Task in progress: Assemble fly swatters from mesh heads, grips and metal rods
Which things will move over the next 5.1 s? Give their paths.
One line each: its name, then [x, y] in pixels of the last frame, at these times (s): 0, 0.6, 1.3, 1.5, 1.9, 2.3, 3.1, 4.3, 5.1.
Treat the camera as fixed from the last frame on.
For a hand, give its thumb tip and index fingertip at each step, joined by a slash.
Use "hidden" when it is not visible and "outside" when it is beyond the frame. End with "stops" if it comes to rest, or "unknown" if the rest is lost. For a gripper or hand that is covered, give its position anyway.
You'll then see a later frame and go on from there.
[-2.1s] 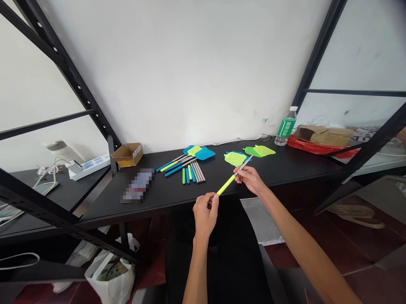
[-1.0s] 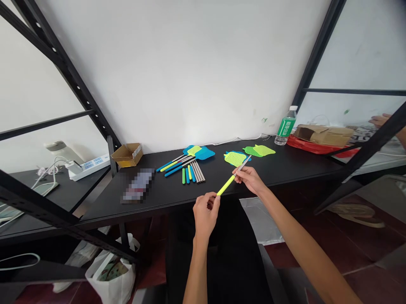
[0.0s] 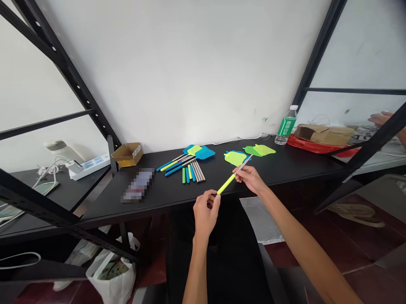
right hand: [236, 171]/[233, 173] [237, 171]/[234, 172] [236, 172]/[232, 173] [236, 172]/[232, 173] [236, 172]/[232, 174] [235, 172]/[232, 174] [233, 172]/[236, 179] [236, 169]/[234, 172] [234, 171]/[244, 178]

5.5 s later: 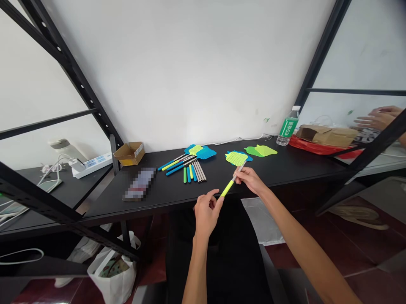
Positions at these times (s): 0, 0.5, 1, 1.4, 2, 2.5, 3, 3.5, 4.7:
metal rod with yellow-green grip: [230, 183] [230, 181] [231, 182] [230, 182] [230, 183] [225, 189] [221, 189] stops
left hand: [222, 197]/[220, 191] [219, 197]/[222, 200] [221, 199]/[223, 197] [221, 198]/[221, 195] [221, 197]/[222, 196] [220, 197]/[221, 200] stops
right hand: [235, 172]/[235, 176] [236, 172]/[234, 176] [235, 173]/[237, 180] [235, 173]/[238, 180] [234, 175]/[232, 177] [230, 181]/[225, 181] [233, 165]/[237, 149] [235, 166]/[236, 158] unknown

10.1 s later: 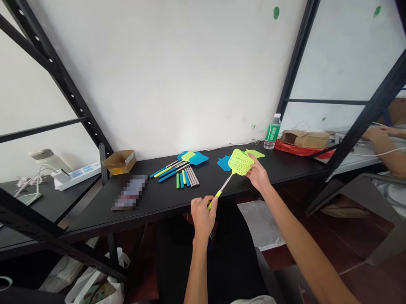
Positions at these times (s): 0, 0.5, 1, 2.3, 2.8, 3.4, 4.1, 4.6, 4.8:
metal rod with yellow-green grip: [219, 193] [218, 194] [218, 195] [196, 194] stops
yellow-green mesh swatter head: [240, 162] [242, 165] [244, 167] [232, 174] [230, 175] [230, 174] [231, 177] stops
left hand: [215, 198]/[216, 201] [214, 199]/[216, 202] [214, 199]/[215, 203] [185, 195]/[189, 194] [184, 195]/[188, 195] [184, 196]/[192, 207] [183, 196]/[187, 211] stops
right hand: [250, 165]/[247, 155] [256, 164]/[250, 154] [253, 160]/[248, 159] [241, 168]/[237, 164] [238, 172]/[234, 167] stops

